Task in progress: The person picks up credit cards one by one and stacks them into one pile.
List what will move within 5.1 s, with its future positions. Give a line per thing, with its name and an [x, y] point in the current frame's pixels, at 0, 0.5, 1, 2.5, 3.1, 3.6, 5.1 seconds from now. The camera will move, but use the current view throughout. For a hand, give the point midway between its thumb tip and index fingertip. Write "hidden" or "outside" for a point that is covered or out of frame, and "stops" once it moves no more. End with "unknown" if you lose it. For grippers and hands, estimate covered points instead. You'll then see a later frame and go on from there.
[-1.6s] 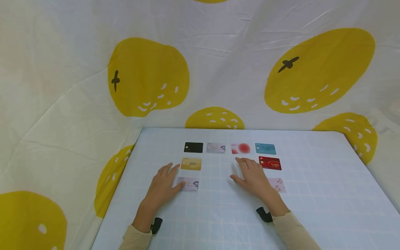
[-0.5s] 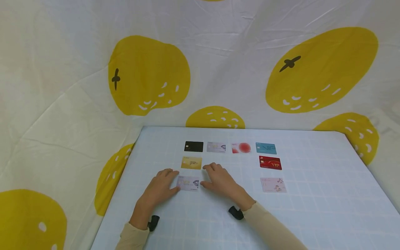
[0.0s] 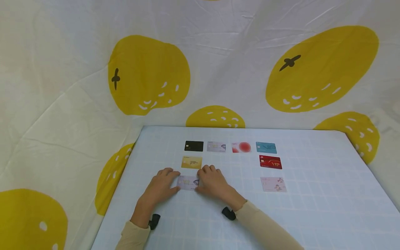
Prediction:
pale lavender card: [188, 183] [189, 183] [188, 182] [193, 179] [205, 175] [217, 171] [228, 166]
left hand: [178, 183] [178, 183] [178, 183] [183, 177] [195, 173] [208, 168] [219, 164]
right hand: [197, 184] [197, 186] [196, 184] [203, 177] [215, 172] [227, 168] [237, 162]

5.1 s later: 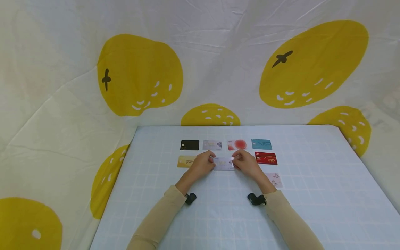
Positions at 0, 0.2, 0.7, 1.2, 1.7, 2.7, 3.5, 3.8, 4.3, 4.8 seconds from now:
left hand: [216, 162] [216, 162] [216, 162] [216, 162] [216, 162] [196, 166] [176, 164] stops
right hand: [233, 160] [233, 160] [233, 161] [233, 162] [233, 162] [223, 162] [204, 160] [197, 160] [195, 161] [195, 162]

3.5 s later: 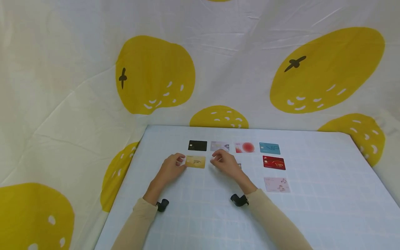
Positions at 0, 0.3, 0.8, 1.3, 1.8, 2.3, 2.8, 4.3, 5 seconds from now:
gold VIP card: [195, 162] [195, 162] [195, 161] [196, 161] [196, 161] [196, 160] [195, 160] [206, 160] [220, 161]
left hand: [184, 163] [184, 161] [186, 161] [186, 161] [186, 161] [186, 161] [186, 161] [196, 159] [211, 161]
right hand: [211, 160] [205, 160] [202, 161] [203, 162] [202, 162] [202, 162] [202, 162] [213, 159] [229, 160]

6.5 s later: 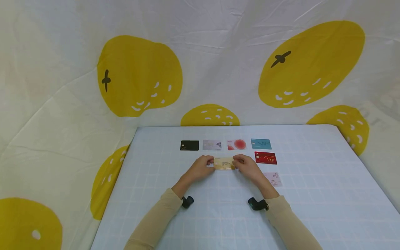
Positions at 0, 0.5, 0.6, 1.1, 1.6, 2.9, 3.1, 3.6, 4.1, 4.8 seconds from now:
left hand: [214, 165] [213, 165] [213, 165] [214, 165] [215, 165] [210, 162] [202, 160] [185, 154] [181, 148] [180, 144]
right hand: [233, 161] [232, 162] [232, 162] [232, 162] [232, 162] [231, 158] [227, 156] [213, 150] [202, 145] [197, 144]

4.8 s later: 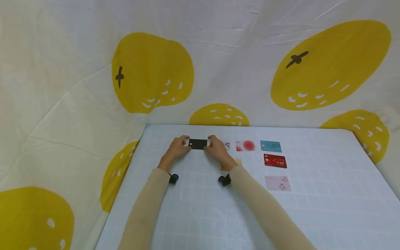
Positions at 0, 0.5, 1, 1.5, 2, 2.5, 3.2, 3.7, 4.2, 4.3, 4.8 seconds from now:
black card: [198, 144] [198, 144] [198, 144] [198, 144] [198, 144] [200, 144] [208, 146] [218, 151] [225, 157] [226, 158] [230, 162]
left hand: [189, 143] [189, 143] [188, 143] [188, 143] [188, 143] [190, 143] [198, 147] [207, 152] [215, 158] [216, 159] [221, 163]
right hand: [205, 143] [206, 144] [206, 144] [205, 144] [206, 144] [207, 143] [217, 146] [227, 151] [235, 157] [236, 158] [241, 162]

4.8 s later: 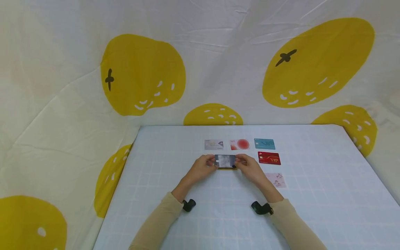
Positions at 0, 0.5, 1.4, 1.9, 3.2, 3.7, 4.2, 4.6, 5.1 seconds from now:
left hand: [216, 162] [217, 165] [218, 165] [218, 165] [207, 153] [203, 144] stops
right hand: [235, 160] [236, 162] [236, 163] [236, 163] [231, 149] [225, 141] [221, 141] stops

